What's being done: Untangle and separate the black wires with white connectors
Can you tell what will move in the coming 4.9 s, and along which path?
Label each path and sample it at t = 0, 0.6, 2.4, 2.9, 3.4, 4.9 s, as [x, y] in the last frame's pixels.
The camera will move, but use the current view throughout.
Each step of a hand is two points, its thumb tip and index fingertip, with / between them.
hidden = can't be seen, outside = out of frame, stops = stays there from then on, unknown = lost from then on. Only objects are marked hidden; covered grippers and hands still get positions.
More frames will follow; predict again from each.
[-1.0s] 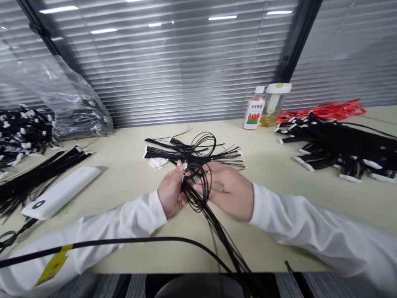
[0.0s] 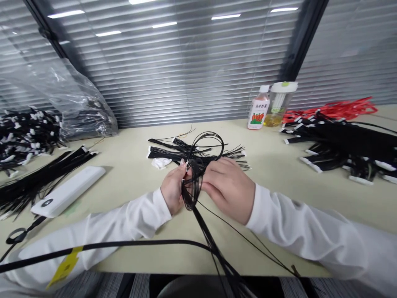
black wire harness with white connectors: [194, 189] [187, 187] [190, 192] [188, 194] [188, 194] [213, 218]
left hand: [187, 162]/[190, 174] [190, 168]/[187, 173] [193, 165]/[194, 173] [196, 172]/[194, 175] [191, 162]/[193, 175] [191, 172]/[193, 187]
right hand: [203, 183]/[205, 187] [221, 173]/[230, 168] [192, 187]/[189, 186] [192, 187]/[185, 185] [195, 187]/[192, 186] [211, 180]/[213, 185]

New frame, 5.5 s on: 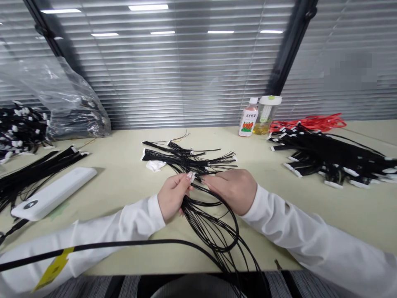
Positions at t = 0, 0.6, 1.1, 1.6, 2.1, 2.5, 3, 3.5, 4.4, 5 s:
black wire harness with white connectors: [208, 217] [210, 219] [208, 216] [186, 193] [194, 198] [201, 207] [206, 210] [206, 212] [203, 201] [206, 210]
left hand: [191, 174]/[192, 190] [196, 175]/[196, 191] [195, 172]/[195, 187] [189, 168]/[189, 179] [187, 165]/[188, 177] [187, 166]/[188, 179] [189, 168]/[190, 181] [191, 169]/[191, 182] [185, 164]/[187, 177] [187, 169]/[189, 182]
right hand: [207, 185]/[207, 184] [203, 185]/[205, 183] [205, 179]/[207, 180] [218, 160]/[215, 157] [221, 163]/[225, 161] [194, 196]/[208, 207] [192, 194]/[204, 202] [191, 193]/[204, 203] [226, 177]/[230, 182] [215, 165]/[212, 166]

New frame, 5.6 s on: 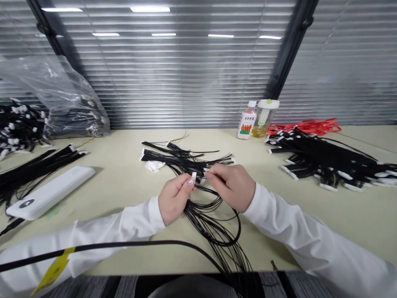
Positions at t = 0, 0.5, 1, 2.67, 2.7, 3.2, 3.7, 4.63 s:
black wire harness with white connectors: [210, 219] [210, 219] [213, 221] [209, 221] [209, 220] [208, 217] [205, 210] [207, 212]
left hand: [193, 179]/[193, 193] [194, 180]/[193, 193] [197, 185]/[197, 196] [192, 170]/[193, 184] [192, 170]/[193, 184] [189, 168]/[191, 182] stops
right hand: [208, 175]/[213, 183] [208, 175]/[213, 185] [205, 178]/[212, 189] [199, 211]/[212, 216] [200, 211]/[213, 216] [199, 204]/[212, 213] [193, 199]/[199, 213] [215, 193]/[217, 200]

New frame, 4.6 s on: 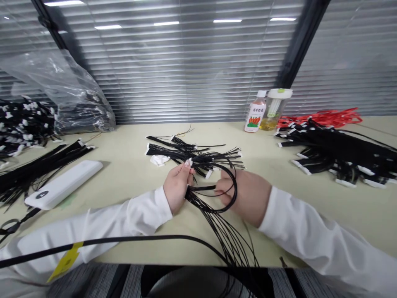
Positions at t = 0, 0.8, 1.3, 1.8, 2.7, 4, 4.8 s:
black wire harness with white connectors: [211, 207] [212, 211] [216, 220] [217, 222] [217, 225] [206, 203] [209, 205]
left hand: [190, 162]/[193, 174] [192, 167]/[196, 180] [199, 175]/[200, 190] [201, 175]/[200, 190] [204, 178]/[203, 193] [188, 159]/[191, 173] [187, 159]/[191, 173]
right hand: [220, 188]/[222, 196] [223, 162]/[217, 159] [215, 177]/[219, 185] [216, 179]/[219, 186] [213, 181]/[218, 186] [212, 183]/[216, 188] [257, 131]/[241, 140]

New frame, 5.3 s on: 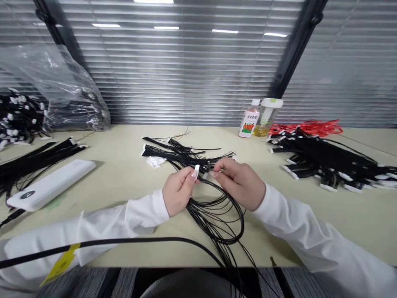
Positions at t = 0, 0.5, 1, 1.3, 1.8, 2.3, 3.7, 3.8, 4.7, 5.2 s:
black wire harness with white connectors: [213, 214] [218, 216] [218, 220] [218, 221] [218, 220] [219, 221] [209, 202] [210, 202] [207, 194] [211, 204]
left hand: [196, 173]/[197, 186] [200, 176]/[201, 189] [202, 181]/[202, 192] [202, 183]/[202, 193] [201, 182]/[202, 191] [204, 184]/[204, 193] [185, 159]/[190, 171] [185, 159]/[190, 171] [183, 159]/[188, 170] [190, 162]/[192, 175]
right hand: [213, 173]/[216, 177] [214, 175]/[220, 184] [213, 177]/[222, 190] [214, 179]/[219, 192] [215, 177]/[219, 190] [213, 179]/[223, 190] [194, 192]/[200, 201] [195, 193]/[200, 202] [242, 159]/[239, 160] [224, 161]/[218, 152]

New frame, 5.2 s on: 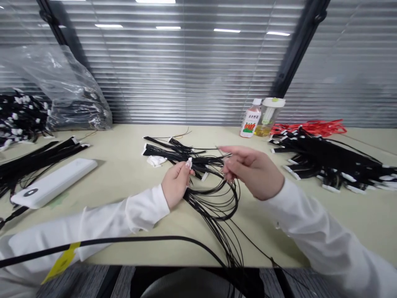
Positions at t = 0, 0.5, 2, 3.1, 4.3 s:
black wire harness with white connectors: [211, 203] [214, 211] [214, 214] [214, 215] [205, 199]
left hand: [190, 161]/[193, 174] [195, 168]/[197, 183] [197, 169]/[198, 183] [199, 171]/[200, 185] [184, 159]/[187, 172]
right hand: [224, 160]/[219, 152] [213, 174]/[217, 180] [217, 178]/[219, 181] [215, 179]/[218, 183] [203, 196]/[215, 205]

